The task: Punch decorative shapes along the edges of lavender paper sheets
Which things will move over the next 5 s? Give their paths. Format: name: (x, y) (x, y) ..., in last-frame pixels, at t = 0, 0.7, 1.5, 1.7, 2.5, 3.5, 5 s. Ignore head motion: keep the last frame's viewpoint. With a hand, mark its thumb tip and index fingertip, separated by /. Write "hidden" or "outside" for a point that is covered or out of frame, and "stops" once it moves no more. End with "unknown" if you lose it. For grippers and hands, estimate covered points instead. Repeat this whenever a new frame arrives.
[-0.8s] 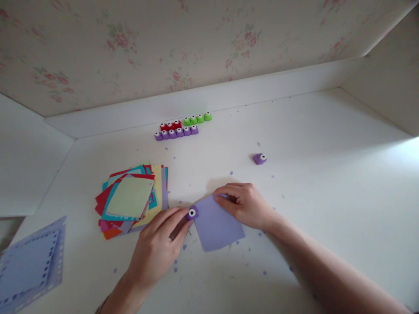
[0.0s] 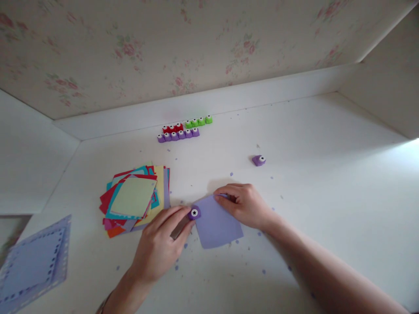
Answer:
purple craft punch: (194, 214) (194, 212) (194, 212) (195, 212) (195, 211) (177, 219) (268, 156)
left hand: (190, 221)/(194, 209) (187, 219)/(189, 212) (193, 212)/(191, 207) (196, 210)/(193, 206) (200, 207)/(193, 201) (179, 225)/(175, 214) (200, 237)/(214, 233)
right hand: (220, 196)/(214, 200) (220, 197)/(213, 200) (218, 196)/(211, 201) (218, 196)/(211, 201) (218, 197)/(211, 200) (218, 193)/(214, 188) (277, 156)/(269, 153)

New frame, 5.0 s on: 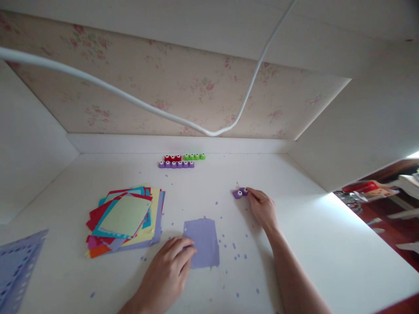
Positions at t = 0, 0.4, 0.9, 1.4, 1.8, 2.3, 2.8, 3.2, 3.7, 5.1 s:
purple craft punch: (191, 164) (191, 164) (191, 164) (191, 164) (192, 162) (196, 164) (179, 220) (180, 224) (182, 228) (184, 230)
small lavender paper square: (202, 242) (202, 242) (202, 242) (202, 242) (204, 235) (207, 234) (204, 241) (208, 235) (207, 235) (205, 239)
left hand: (188, 255)/(200, 252) (187, 255)/(199, 255) (187, 256)/(198, 258) (188, 242)/(197, 242) (200, 172)/(199, 165) (201, 171)/(201, 165) (181, 223)/(183, 217) (183, 231)/(184, 221) (185, 234)/(184, 223) (186, 238)/(188, 224)
right hand: (250, 192)/(245, 189) (249, 193)/(244, 188) (247, 193)/(244, 187) (213, 216)/(209, 207) (208, 218)/(203, 211) (212, 216)/(208, 217) (209, 217)/(205, 219) (209, 213)/(205, 215) (209, 213)/(206, 215) (207, 217)/(203, 218)

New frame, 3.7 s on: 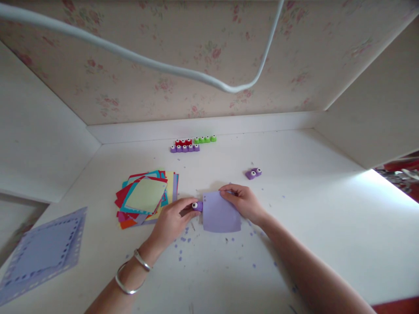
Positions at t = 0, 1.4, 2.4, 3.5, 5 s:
left hand: (199, 212)/(198, 202) (201, 215)/(202, 203) (200, 212)/(202, 203) (200, 212)/(201, 203) (205, 205)/(205, 205)
right hand: (222, 193)/(219, 194) (220, 196)/(216, 197) (217, 201)/(212, 198) stops

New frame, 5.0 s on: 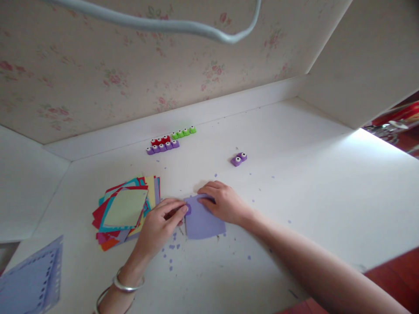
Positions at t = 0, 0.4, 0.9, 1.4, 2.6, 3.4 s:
purple craft punch: (187, 209) (187, 210) (186, 209) (183, 214) (189, 208) (250, 154)
small lavender paper square: (204, 217) (204, 217) (204, 218) (204, 217) (199, 226) (199, 226)
left hand: (187, 208)/(188, 207) (188, 208)/(188, 208) (194, 208)/(184, 210) (186, 210)/(182, 212) (187, 214)/(188, 203) (191, 224)/(199, 220)
right hand: (202, 199)/(197, 196) (202, 199)/(197, 195) (203, 199)/(197, 196) (202, 200)/(196, 196) (195, 214)/(184, 206) (251, 151)/(247, 149)

